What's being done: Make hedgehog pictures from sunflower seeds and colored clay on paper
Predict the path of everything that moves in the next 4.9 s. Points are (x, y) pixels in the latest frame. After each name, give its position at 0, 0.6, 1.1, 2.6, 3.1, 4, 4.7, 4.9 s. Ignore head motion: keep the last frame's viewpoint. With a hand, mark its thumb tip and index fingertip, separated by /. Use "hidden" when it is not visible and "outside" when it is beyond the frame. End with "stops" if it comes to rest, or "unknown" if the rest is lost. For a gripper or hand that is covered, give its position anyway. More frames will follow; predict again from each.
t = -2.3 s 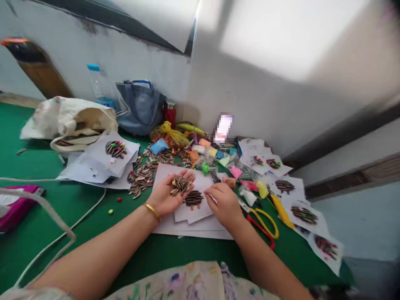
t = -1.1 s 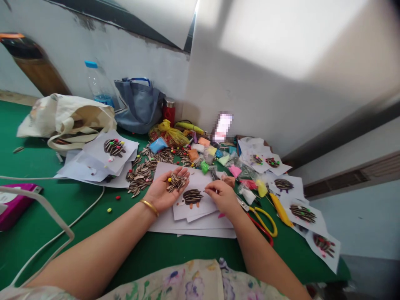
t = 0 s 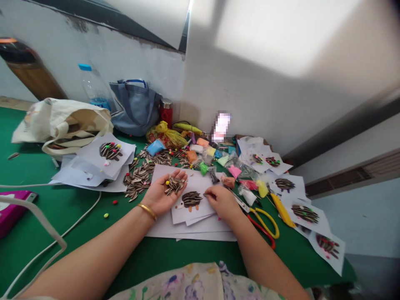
handful of sunflower seeds: (174, 185) (174, 186) (174, 186) (179, 190) (180, 191) (179, 192) (176, 191) (175, 191)
small yellow clay ball: (168, 182) (167, 182) (168, 183) (174, 186) (175, 188) (174, 189) (172, 187) hidden
left hand: (171, 176)/(178, 170) (170, 176)/(178, 170) (171, 176)/(177, 170) (177, 177)/(187, 173) (179, 179)/(188, 175) (178, 178)/(187, 173) stops
right hand: (209, 195)/(204, 194) (207, 196)/(201, 195) (206, 197)/(200, 196) (189, 184)/(188, 183) (192, 182)/(186, 182) (187, 185)/(187, 189) (183, 192)/(181, 193) (184, 191)/(181, 193)

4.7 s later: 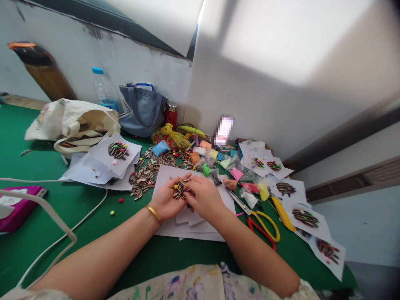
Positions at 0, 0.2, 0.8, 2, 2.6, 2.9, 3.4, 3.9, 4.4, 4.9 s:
striped sunflower seed: hidden (184, 192) (206, 188) (202, 203) (201, 204) (200, 204) (203, 203) (201, 203) hidden hidden
right hand: (187, 192)/(185, 193) (187, 191)/(185, 193) (209, 190)/(202, 188) (206, 205)/(202, 206) (204, 205)/(200, 206) (204, 204)/(200, 206) (206, 204)/(205, 205) (205, 203)/(203, 205) (206, 202)/(204, 204) (190, 195)/(186, 193)

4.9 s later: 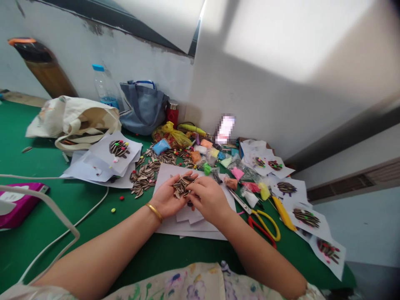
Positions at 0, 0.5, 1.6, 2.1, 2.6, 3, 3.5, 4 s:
handful of sunflower seeds: (182, 187) (183, 187) (184, 189) (183, 189) (184, 195) (185, 196) (184, 195) (182, 189)
small yellow clay ball: hidden hidden (193, 184) hidden hidden hidden hidden (195, 166)
left hand: (182, 176)/(191, 171) (182, 176)/(191, 171) (183, 177)/(192, 173) (183, 177)/(189, 174) (190, 176)/(191, 190) (193, 178)/(192, 194) (190, 176)/(190, 190) (190, 178)/(187, 186)
right hand: (190, 193)/(186, 192) (194, 185)/(189, 186) (200, 182)/(197, 181) (196, 181)/(193, 182) (191, 186)/(187, 171) (192, 188)/(190, 181) (190, 185)/(190, 189) (202, 172)/(197, 169)

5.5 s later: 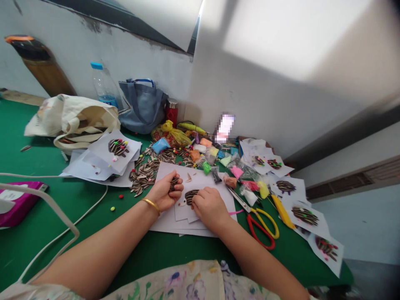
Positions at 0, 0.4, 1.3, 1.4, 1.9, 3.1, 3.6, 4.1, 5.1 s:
handful of sunflower seeds: (174, 182) (175, 182) (168, 172) (161, 167) hidden hidden hidden hidden hidden
small bag of green clay: (207, 168) (207, 168) (207, 168) (207, 168) (207, 168) (207, 168) (207, 168) (208, 168) (205, 187)
left hand: (178, 171)/(177, 177) (178, 172)/(178, 177) (169, 164)/(172, 160) (160, 159)/(164, 155) (153, 148)/(155, 141) (194, 167)/(194, 166) (188, 170)/(186, 172) (191, 176)/(188, 181) (190, 185)/(196, 182)
right hand: (194, 203)/(196, 205) (194, 202)/(196, 205) (214, 184)/(211, 185) (214, 185)/(210, 185) (210, 190)/(206, 190) (209, 193)/(204, 193) (228, 181)/(227, 177) (211, 175)/(212, 167) (208, 189)/(202, 183)

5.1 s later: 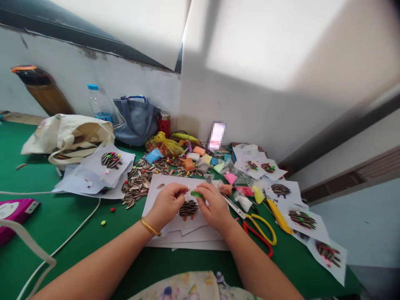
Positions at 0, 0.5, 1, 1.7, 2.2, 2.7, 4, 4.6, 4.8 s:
small bag of green clay: (198, 195) (197, 199) (199, 200) (201, 201) (199, 207) (201, 206) hidden (208, 188) (208, 188)
small green clay ball: hidden hidden hidden hidden hidden hidden (191, 194) (181, 203) (178, 206)
left hand: (183, 194)/(188, 191) (191, 197)/(191, 196) (190, 198)/(191, 196) (189, 199)/(189, 201) (191, 202)/(188, 208) (188, 203)/(188, 207) (193, 192)/(191, 203) (170, 178)/(190, 183) (166, 178)/(186, 180)
right hand: (200, 198)/(194, 191) (196, 201)/(192, 197) (198, 203)/(194, 201) (200, 203)/(196, 201) (196, 206)/(192, 206) (198, 207)/(195, 206) (196, 200)/(193, 188) (183, 215)/(179, 215) (177, 219)/(174, 220)

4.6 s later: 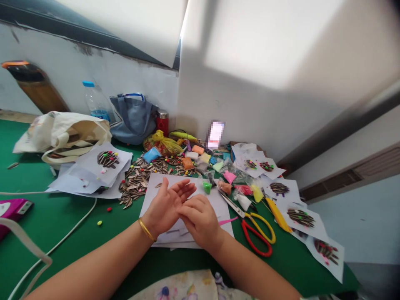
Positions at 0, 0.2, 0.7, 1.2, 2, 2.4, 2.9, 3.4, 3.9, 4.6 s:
small green clay ball: (180, 202) (176, 205) (166, 214) hidden hidden (169, 217) (187, 204) (188, 204) (186, 207) (184, 208)
left hand: (168, 177)/(188, 182) (164, 177)/(185, 179) (155, 175)/(176, 173) (152, 176)/(174, 173) (156, 178)/(175, 177) (160, 179)/(178, 179) (159, 174)/(174, 174) (180, 204)/(176, 201) (179, 208)/(175, 204) (178, 208)/(174, 205)
right hand: (182, 214)/(177, 214) (175, 219)/(172, 219) (173, 225)/(165, 212) (164, 239)/(162, 211) (164, 236)/(162, 209) (174, 217)/(169, 214) (189, 204)/(186, 202) (191, 204)/(189, 205) (189, 206)/(186, 207) (186, 207)/(184, 206)

